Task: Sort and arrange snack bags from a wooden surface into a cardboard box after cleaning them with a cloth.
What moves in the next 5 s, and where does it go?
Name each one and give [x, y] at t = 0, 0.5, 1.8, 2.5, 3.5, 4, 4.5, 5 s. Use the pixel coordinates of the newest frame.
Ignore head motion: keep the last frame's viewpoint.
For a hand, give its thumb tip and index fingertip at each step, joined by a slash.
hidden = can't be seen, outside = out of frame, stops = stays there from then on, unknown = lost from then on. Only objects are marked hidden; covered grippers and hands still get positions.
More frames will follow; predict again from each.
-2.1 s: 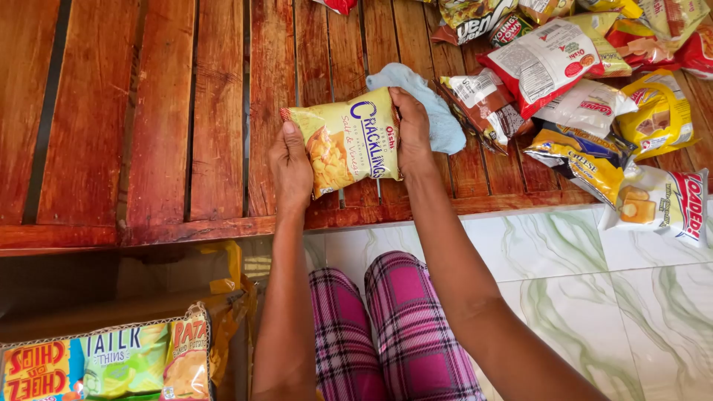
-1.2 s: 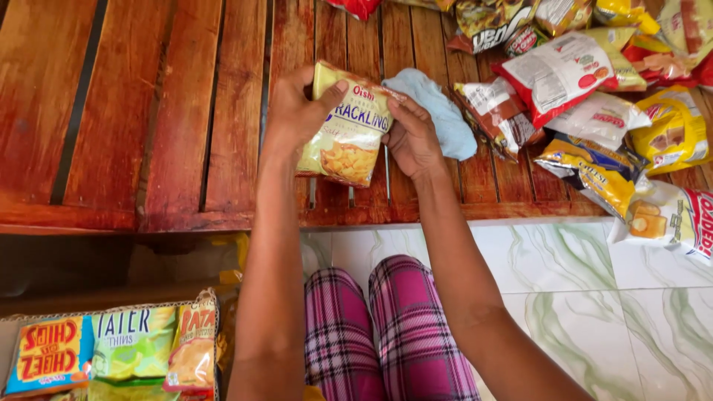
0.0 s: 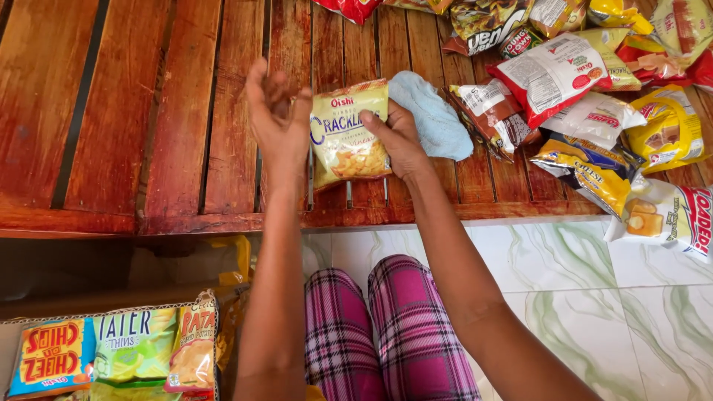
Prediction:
pale yellow Oishi Cracklings bag: [350, 134] [350, 120] [336, 117] [317, 84] [122, 133] outside outside outside
left hand: [299, 88]/[272, 65] [299, 92]/[288, 84] [321, 113]/[316, 105] [276, 77]/[290, 75] [61, 111]/[83, 125] unknown
right hand: [362, 114]/[359, 104] [370, 99]/[362, 91] [358, 119]/[375, 83] [402, 91]/[380, 74] [127, 83]/[121, 76] unknown

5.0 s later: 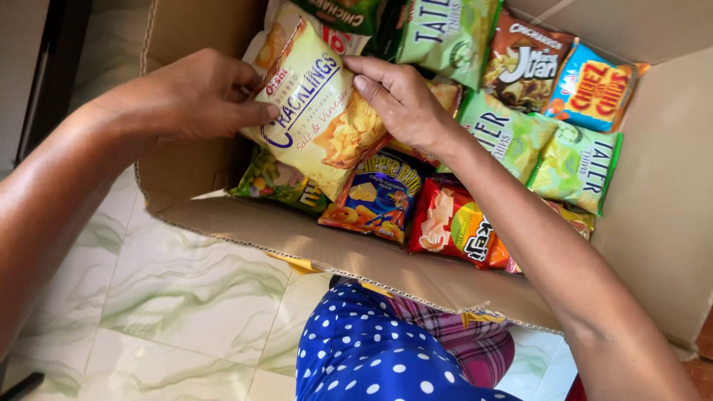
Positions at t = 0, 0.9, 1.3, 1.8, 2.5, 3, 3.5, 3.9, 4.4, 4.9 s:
pale yellow Oishi Cracklings bag: [315, 109] [335, 189] [292, 183] [282, 167] hidden hidden hidden hidden hidden hidden
left hand: [273, 116]/[264, 103] [311, 187]/[330, 150] [274, 194]/[277, 126] [372, 86]/outside outside outside outside outside outside outside
right hand: [355, 81]/[345, 58] [359, 161]/[345, 144] [332, 147]/[309, 124] [433, 23]/outside outside outside outside outside outside outside

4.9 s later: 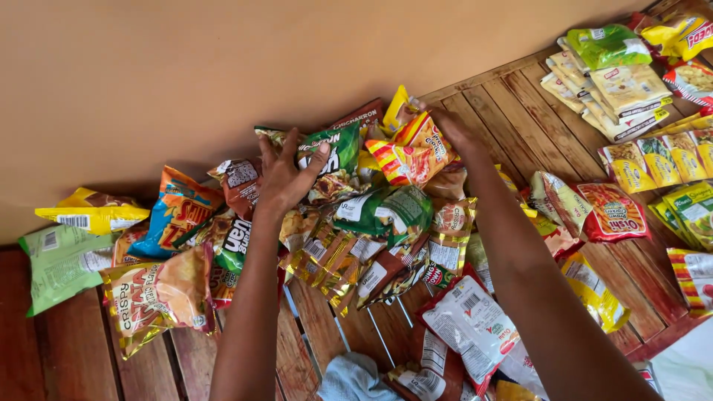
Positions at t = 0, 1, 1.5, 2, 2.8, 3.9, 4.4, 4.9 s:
bunch of green Tater, yellow, blue and orange snack bags: [120, 228] [120, 228] [120, 228] [86, 250] [14, 207] outside outside [152, 360]
heap of green Mang Juan, striped and gold snack bags: [351, 189] [244, 384] outside stops
dark green snack bag: [384, 214] outside outside stops
left hand: [328, 148]/[290, 128] [252, 385]/[191, 323] [118, 299]/outside [128, 288]/[90, 241] [17, 283]/outside outside outside outside
right hand: [421, 103]/[420, 110] [273, 282]/[256, 239] [166, 251]/[145, 178] [151, 271]/[78, 224] [55, 258]/[16, 241] outside outside outside

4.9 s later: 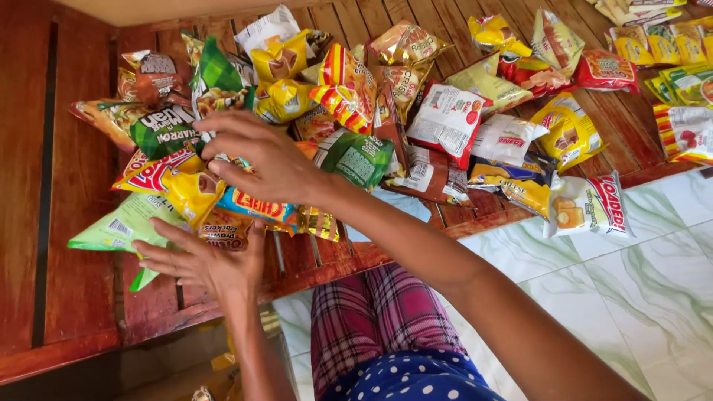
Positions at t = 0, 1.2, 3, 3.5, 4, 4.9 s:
bunch of white Loaded, yellow and cheese snack bags: [544, 167] [544, 167] [588, 85] [460, 3] [252, 52] [225, 70]
left hand: [263, 219]/[152, 223] [609, 129]/[612, 41] [585, 94]/[700, 9] unknown
right hand: [216, 167]/[215, 162] [670, 64]/[701, 36] [649, 93]/[673, 91] outside [290, 1]/outside outside

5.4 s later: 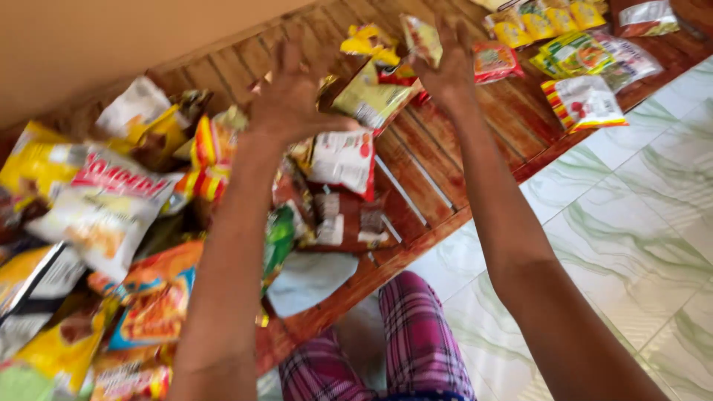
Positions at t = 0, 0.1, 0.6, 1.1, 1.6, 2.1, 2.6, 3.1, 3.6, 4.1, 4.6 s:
bunch of green Tater, yellow, blue and orange snack bags: [100, 334] [100, 334] [100, 334] [100, 334] [100, 334] [100, 334] [100, 334] [100, 334] [100, 334] [91, 311] [89, 308]
bunch of red and pale green snack bags: [440, 58] [440, 58] [440, 58] [428, 36] outside outside outside outside stops
dark green snack bag: [278, 239] [278, 239] [278, 239] [278, 239] [278, 239] [278, 239] [278, 239] [278, 239] [235, 223] [229, 182] [221, 172]
left hand: [350, 135]/[328, 43] [381, 139]/[368, 48] [410, 129]/[411, 48] [385, 87]/[411, 45] [296, 25]/outside outside [18, 330]/outside [100, 310]/outside [231, 342]/[209, 292] [221, 278]/[193, 239] [217, 267]/[185, 224]
right hand: [411, 59]/[434, 14] [429, 68]/[459, 26] [421, 77]/[459, 43] [430, 77]/[451, 45] [356, 0]/outside [93, 98]/[72, 25] [32, 253]/outside [97, 281]/[34, 204] [246, 306]/[201, 253] [232, 252]/[195, 204] [225, 242]/[189, 192]

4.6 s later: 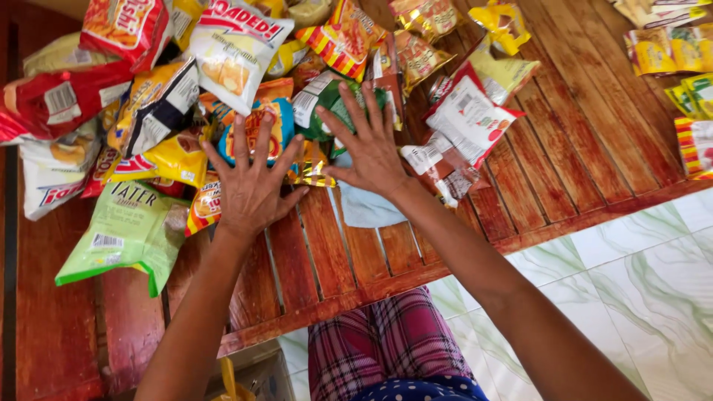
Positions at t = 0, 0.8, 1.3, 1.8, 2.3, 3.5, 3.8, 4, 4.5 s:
light blue cloth: [370, 198] [370, 198] [370, 198] [370, 198] [393, 185] [322, 197] [347, 184] [281, 255] [347, 230]
red Oishi bag with white back: [471, 117] [463, 110] [337, 88] [310, 182] [295, 236] [297, 221] [292, 222] [327, 211] [308, 223]
brown and white snack bag: [443, 169] [443, 169] [480, 199] [454, 151] [461, 175] stops
left hand: [305, 192]/[300, 138] [441, 187]/[441, 135] [339, 102]/[314, 82] [282, 192]/[279, 169] [267, 252]/[255, 230] [256, 238]/[271, 216] [246, 240]/[250, 208] [268, 237]/[284, 211] [274, 242]/[290, 215]
right hand: [323, 172]/[319, 109] [479, 115]/[498, 92] [383, 169]/[392, 129] [444, 166]/[452, 125] [396, 192]/[395, 173] [318, 177]/[317, 169] [350, 181]/[350, 180] [261, 262]/[247, 236] [336, 189]/[334, 176]

